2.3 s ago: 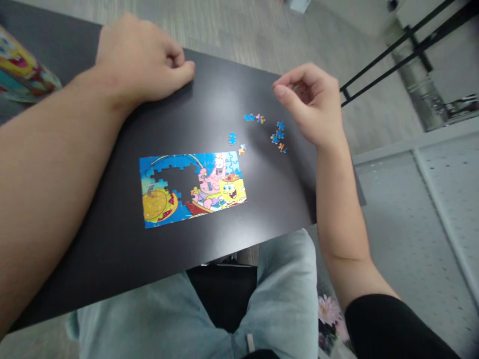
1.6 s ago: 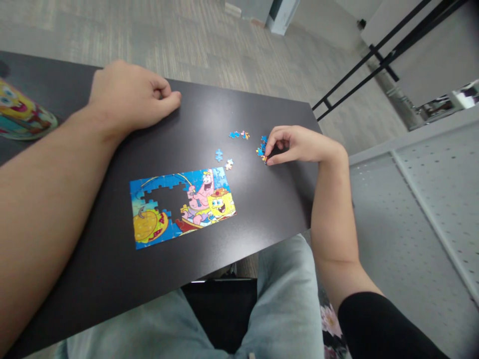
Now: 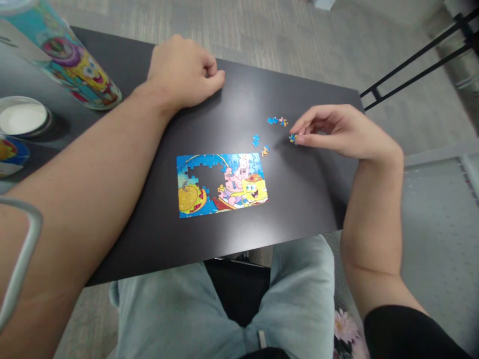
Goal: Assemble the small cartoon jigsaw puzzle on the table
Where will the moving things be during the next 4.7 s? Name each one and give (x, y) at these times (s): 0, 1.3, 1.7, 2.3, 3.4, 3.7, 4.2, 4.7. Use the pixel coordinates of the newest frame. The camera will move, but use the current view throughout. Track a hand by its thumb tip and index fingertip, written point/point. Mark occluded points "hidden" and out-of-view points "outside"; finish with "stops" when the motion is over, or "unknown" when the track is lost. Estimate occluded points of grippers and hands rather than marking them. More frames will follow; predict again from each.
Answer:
red and blue puzzle piece: (293, 139) (199, 202) (201, 202) hidden hidden hidden hidden hidden
pink and yellow puzzle piece: (284, 122) (284, 122) (284, 122) (284, 122) (282, 130) (239, 159) (215, 176) (211, 184)
right hand: (289, 148)/(294, 138) (210, 204)/(223, 200) (211, 200)/(222, 196) (285, 109)/(290, 107) (272, 140)/(278, 128) (233, 172)/(240, 160) (213, 185)/(208, 179) (209, 189)/(220, 181)

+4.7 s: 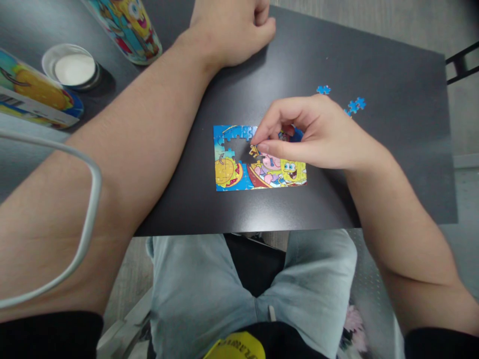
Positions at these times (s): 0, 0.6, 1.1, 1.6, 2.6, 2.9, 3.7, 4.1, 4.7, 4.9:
blue puzzle piece: (323, 90) (323, 90) (323, 90) (323, 90) (313, 90) (311, 97) (308, 104) (277, 125) (253, 143) (254, 142)
right hand: (248, 158)/(258, 152) (248, 157)/(250, 145) (258, 161)/(252, 157) (255, 159)/(250, 152) (319, 94)/(320, 83) (313, 101)/(316, 98) (304, 111)/(303, 103) (272, 138)/(282, 126) (251, 152)/(259, 145) (251, 151)/(259, 143)

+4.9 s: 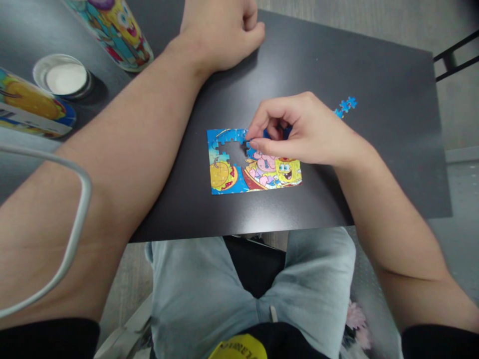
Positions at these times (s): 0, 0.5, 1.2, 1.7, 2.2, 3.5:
blue puzzle piece with yellow tip: (339, 114) (339, 114) (339, 114) (339, 109) (338, 111) (238, 145)
right hand: (245, 154)/(253, 146) (245, 155)/(254, 141) (343, 49)/(366, 50) (324, 124)/(341, 112) (321, 126)/(343, 115) (237, 168)/(241, 142)

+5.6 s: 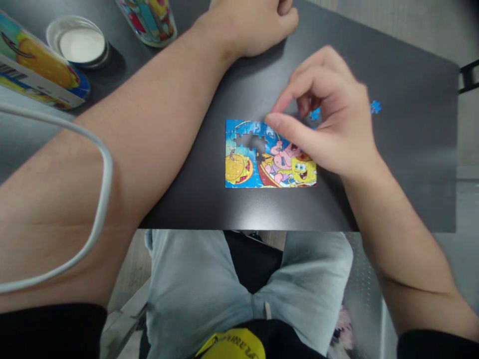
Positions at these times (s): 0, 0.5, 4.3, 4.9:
left hand: (285, 35)/(272, 52) (274, 23)/(269, 22) (335, 336)/(324, 309) (290, 282)/(289, 275)
right hand: (265, 117)/(275, 120) (369, 49)/(381, 62) (379, 62)/(380, 68) (360, 118)/(371, 108)

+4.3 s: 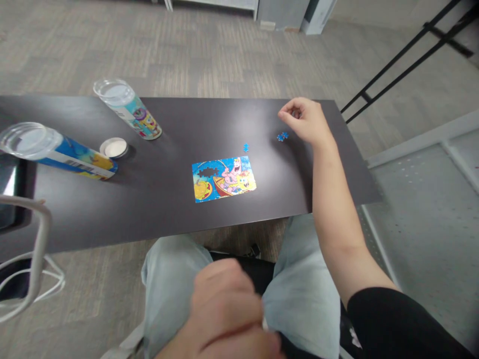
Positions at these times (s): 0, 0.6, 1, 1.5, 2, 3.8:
plain blue puzzle piece: (284, 135) (284, 135) (286, 136) (284, 135) (215, 165) (211, 171)
left hand: (304, 309)/(294, 290) (286, 291)/(284, 283) (289, 282)/(287, 298) (290, 280)/(295, 292) unknown
right hand: (275, 116)/(280, 117) (275, 146)/(286, 137) (277, 142)/(289, 136) (277, 142)/(287, 133) (212, 172)/(217, 164) (206, 176)/(212, 171)

